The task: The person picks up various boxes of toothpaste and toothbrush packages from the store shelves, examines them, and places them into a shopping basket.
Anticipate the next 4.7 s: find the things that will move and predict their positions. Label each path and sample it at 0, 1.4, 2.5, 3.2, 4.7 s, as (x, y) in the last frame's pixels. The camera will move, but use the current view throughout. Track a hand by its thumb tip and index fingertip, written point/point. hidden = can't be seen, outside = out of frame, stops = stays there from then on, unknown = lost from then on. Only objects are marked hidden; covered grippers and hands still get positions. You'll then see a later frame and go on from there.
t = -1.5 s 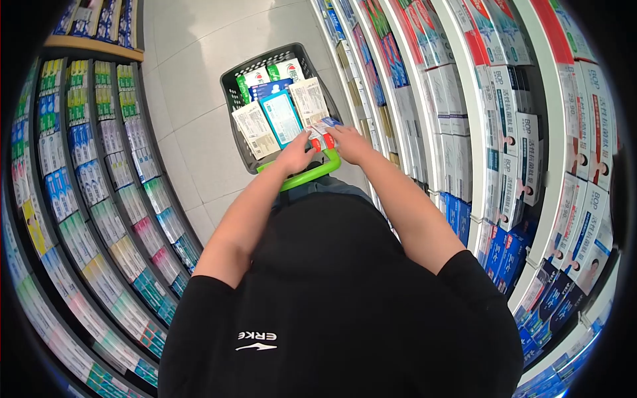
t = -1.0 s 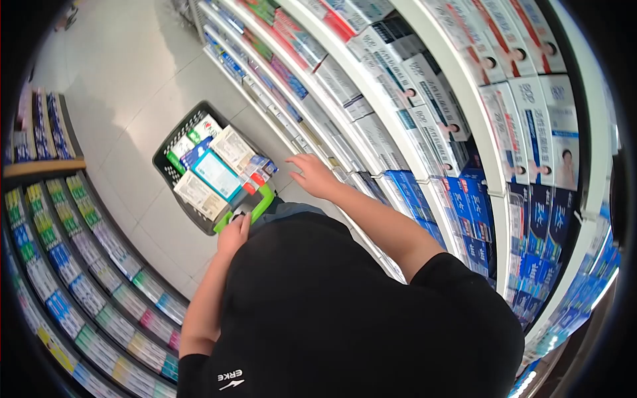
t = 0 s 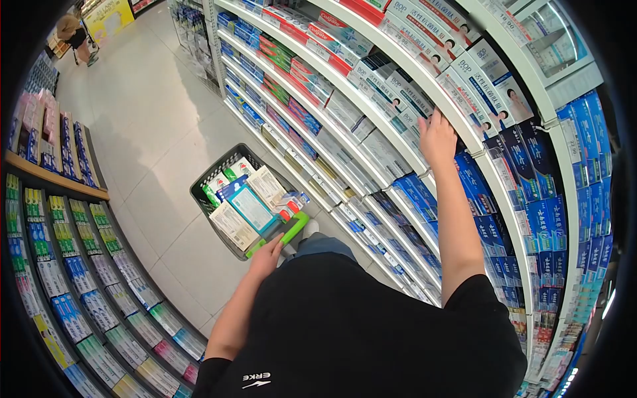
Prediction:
dark shopping basket with green handle: (247, 202) (252, 216) (257, 213) (295, 225) (315, 263)
white and dark green toothpaste box: (411, 95) (261, 233) (283, 240) stops
left hand: (281, 244)/(282, 233) (261, 228)/(263, 229) (295, 246)/(291, 257) (313, 272)/(300, 273) (325, 286)/(314, 285)
right hand: (422, 119)/(439, 108) (310, 253)/(296, 234) (315, 256)/(299, 238) (339, 276)/(322, 256) (493, 243)/(504, 232)

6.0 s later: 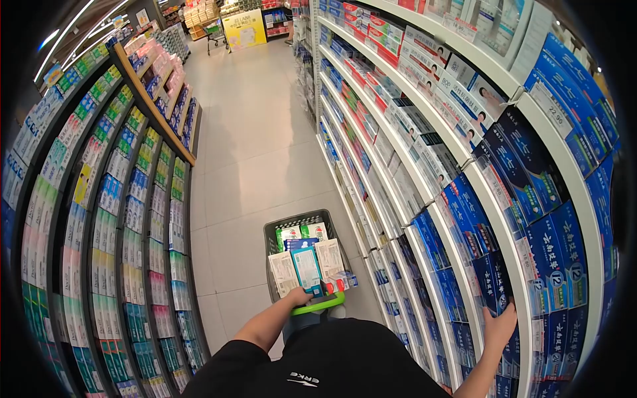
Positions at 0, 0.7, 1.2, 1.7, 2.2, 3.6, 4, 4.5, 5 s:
dark shopping basket with green handle: (305, 261) (299, 261) (299, 261) (295, 263) (294, 259) (313, 270) (315, 289) (318, 307) (326, 322)
blue toothpaste box: (495, 284) (363, 289) (322, 282) (302, 277) (311, 286) (333, 374) stops
left hand: (313, 297)/(306, 295) (363, 295)/(370, 291) (305, 281)/(318, 276) (310, 314)/(302, 309) (310, 314)/(302, 310) (309, 323)/(305, 313) (312, 347)/(311, 331) (318, 364)/(317, 352) (330, 370)/(316, 373)
right hand: (488, 312)/(512, 299) (371, 321)/(393, 297) (343, 302)/(342, 284) (305, 281)/(310, 271) (306, 299)/(316, 288) (336, 322)/(328, 309) (343, 339)/(334, 324) (348, 356)/(340, 342) (350, 380)/(344, 362)

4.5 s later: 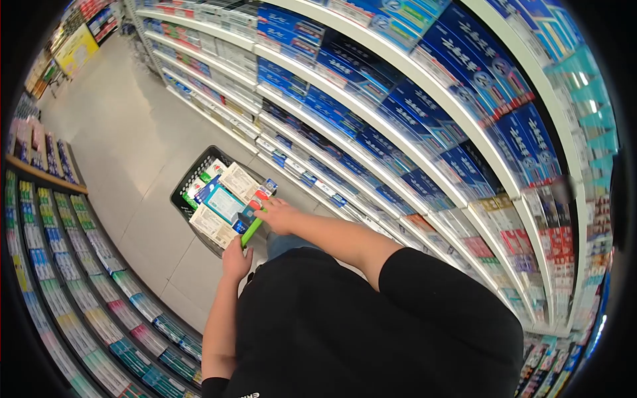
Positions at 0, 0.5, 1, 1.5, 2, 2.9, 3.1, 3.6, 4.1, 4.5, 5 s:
dark shopping basket with green handle: (219, 199) (234, 209) (253, 218) (256, 223) (258, 224) stops
dark blue toothpaste box: (428, 111) (428, 111) (428, 111) (428, 111) (426, 112) (383, 73) (369, 65) (361, 59) (354, 55) (354, 53) (346, 58)
left hand: (252, 250)/(242, 238) (265, 248)/(261, 263) (276, 262)/(277, 274) (283, 266)/(284, 278) stops
right hand: (271, 222)/(254, 214) (295, 248)/(273, 232) (316, 260)/(292, 244) (421, 159)/(429, 135) (449, 143)/(464, 126) (421, 94)/(428, 80) (404, 81)/(412, 67) (383, 75)/(395, 55) (383, 67)/(394, 48) (376, 78)/(385, 54) (369, 81)/(381, 54)

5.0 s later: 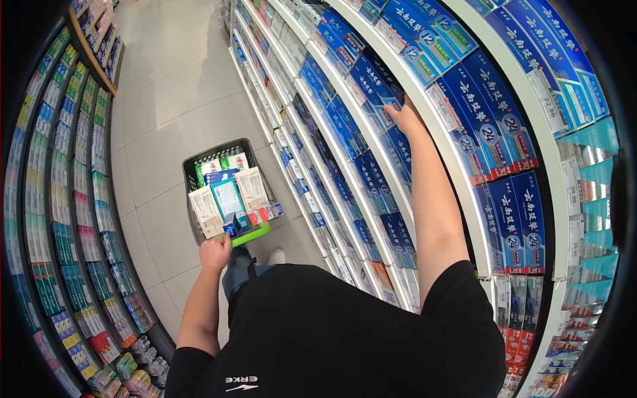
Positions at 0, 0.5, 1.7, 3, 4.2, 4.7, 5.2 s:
dark shopping basket with green handle: (226, 194) (222, 195) (240, 207) (261, 268) (277, 312) (275, 327) (275, 327)
dark blue toothpaste box: (376, 82) (379, 84) (452, 228) (452, 228) hidden hidden hidden
white and gold toothpaste box: hidden hidden (458, 292) (468, 281) (414, 307) (287, 344) (265, 324)
left hand: (227, 235)/(223, 246) (229, 236)/(225, 247) (242, 259)/(235, 259) (276, 318)/(266, 322) (304, 360)/(297, 353) (297, 350)/(299, 339) (265, 323)/(267, 320)
right hand: (385, 107)/(407, 87) (385, 109)/(409, 89) (280, 265)/(272, 238) (462, 318)/(482, 312) (420, 338)/(432, 336) (316, 376)/(309, 371) (342, 369)/(343, 359)

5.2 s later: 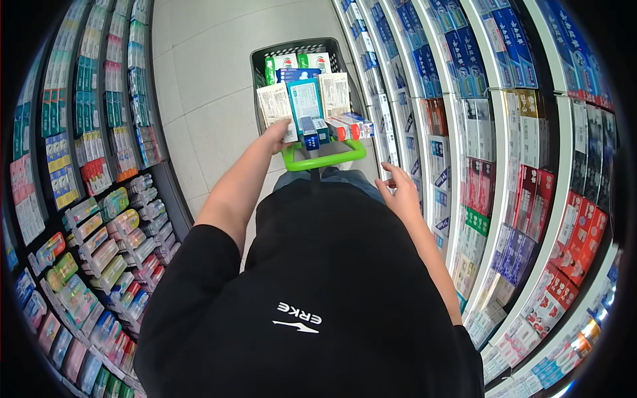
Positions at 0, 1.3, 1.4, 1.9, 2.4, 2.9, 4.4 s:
dark shopping basket with green handle: (304, 99) (324, 97) (329, 98) (351, 122) (360, 156) (356, 194) (355, 206)
white and gold toothpaste box: (288, 129) (329, 208) stops
left hand: (290, 119)/(293, 122) (331, 154)/(321, 158) (332, 153)/(319, 160) (332, 171)/(319, 179) (347, 204)/(334, 210) (360, 237)/(348, 239) (361, 243)/(352, 236)
right hand: (378, 182)/(384, 165) (357, 175)/(352, 148) (359, 171)/(352, 151) (371, 191)/(361, 168) (378, 222)/(372, 200) (502, 233)/(521, 229) (514, 245)/(530, 248)

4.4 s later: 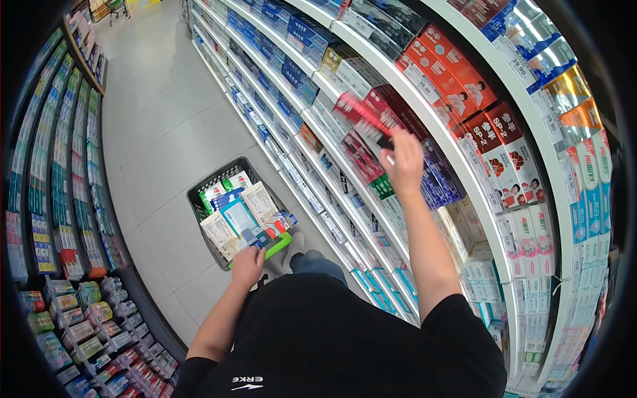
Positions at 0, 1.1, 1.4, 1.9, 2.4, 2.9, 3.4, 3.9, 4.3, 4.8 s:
shiny red toothpaste box: (366, 118) (233, 238) (229, 248) (234, 252) stops
shiny purple toothpaste box: (438, 171) (438, 171) (438, 171) (438, 171) (438, 171) (438, 171) (437, 170) (439, 174) (338, 208) (223, 238)
left hand: (263, 250)/(257, 251) (266, 266)/(254, 254) (265, 268)/(254, 255) (266, 269)/(255, 256) (244, 248)/(233, 246) (245, 252)/(227, 244) (244, 251)/(226, 244) (257, 258)/(247, 254) (290, 257)/(290, 246) (231, 241)/(231, 239)
right hand: (389, 149)/(395, 129) (247, 241)/(230, 228) (236, 253)/(226, 250) (242, 255)/(233, 246) (274, 253)/(268, 240) (343, 245)/(344, 232) (442, 191)/(460, 186) (444, 196)/(459, 192) (361, 228)/(372, 212) (283, 253)/(278, 224)

